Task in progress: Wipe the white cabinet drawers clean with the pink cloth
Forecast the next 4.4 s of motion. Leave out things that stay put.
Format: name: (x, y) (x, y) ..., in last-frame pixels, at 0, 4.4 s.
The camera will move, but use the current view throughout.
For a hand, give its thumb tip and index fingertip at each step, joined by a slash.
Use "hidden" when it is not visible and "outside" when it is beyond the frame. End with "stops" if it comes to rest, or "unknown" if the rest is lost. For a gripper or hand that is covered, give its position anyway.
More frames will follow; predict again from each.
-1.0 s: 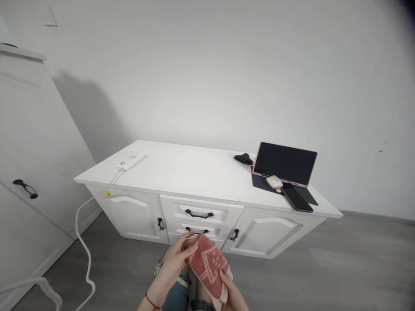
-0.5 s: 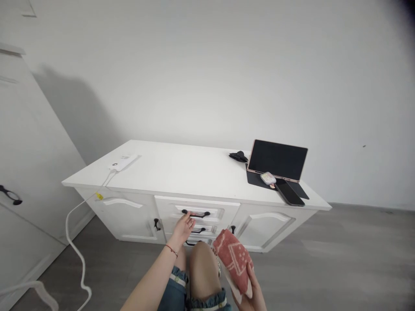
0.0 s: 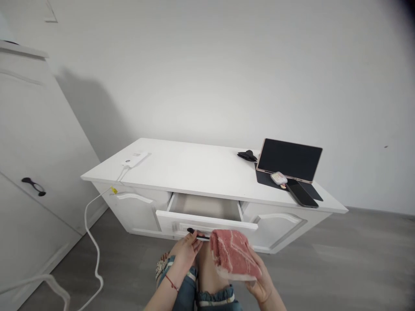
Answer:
white drawer with black handle: (206, 227) (200, 266)
left hand: (197, 233)/(195, 235) (193, 269)/(191, 274)

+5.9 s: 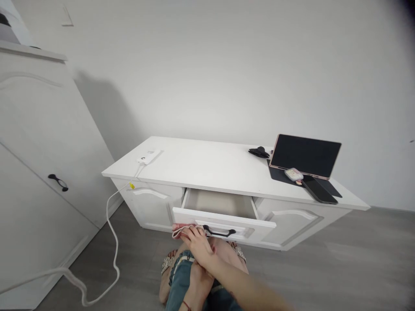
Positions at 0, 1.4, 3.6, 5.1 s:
pink patterned cloth: (184, 230) (207, 223) (237, 287) (238, 241)
white drawer with black handle: (222, 227) hidden (220, 202) (220, 202)
right hand: (184, 243)/(179, 235) (211, 235)/(205, 228) (246, 286)/(234, 282) (237, 233)/(236, 234)

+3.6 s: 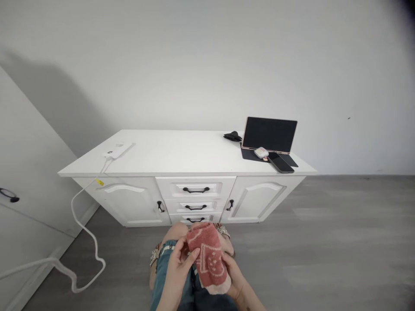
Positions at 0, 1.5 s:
pink patterned cloth: (209, 256) (215, 219)
left hand: (197, 247)/(194, 236) (194, 220)/(192, 212)
right hand: (217, 253)/(207, 253) (214, 212)/(213, 214)

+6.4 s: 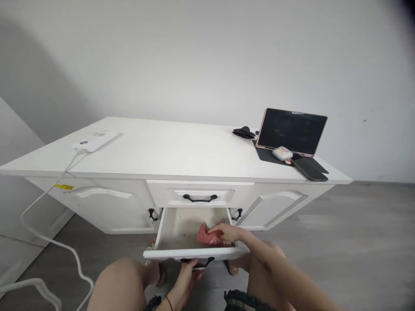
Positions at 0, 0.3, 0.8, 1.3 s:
pink patterned cloth: (209, 236) (220, 232) (209, 228) (189, 228)
white drawer with black handle: (197, 257) (196, 240) (196, 229) (197, 228)
left hand: (197, 258)/(198, 257) (193, 246)/(194, 240) (194, 252)/(190, 238) (196, 251)/(193, 235)
right hand: (223, 238)/(207, 237) (234, 235)/(221, 232) (214, 237)/(206, 231) (194, 240)/(186, 234)

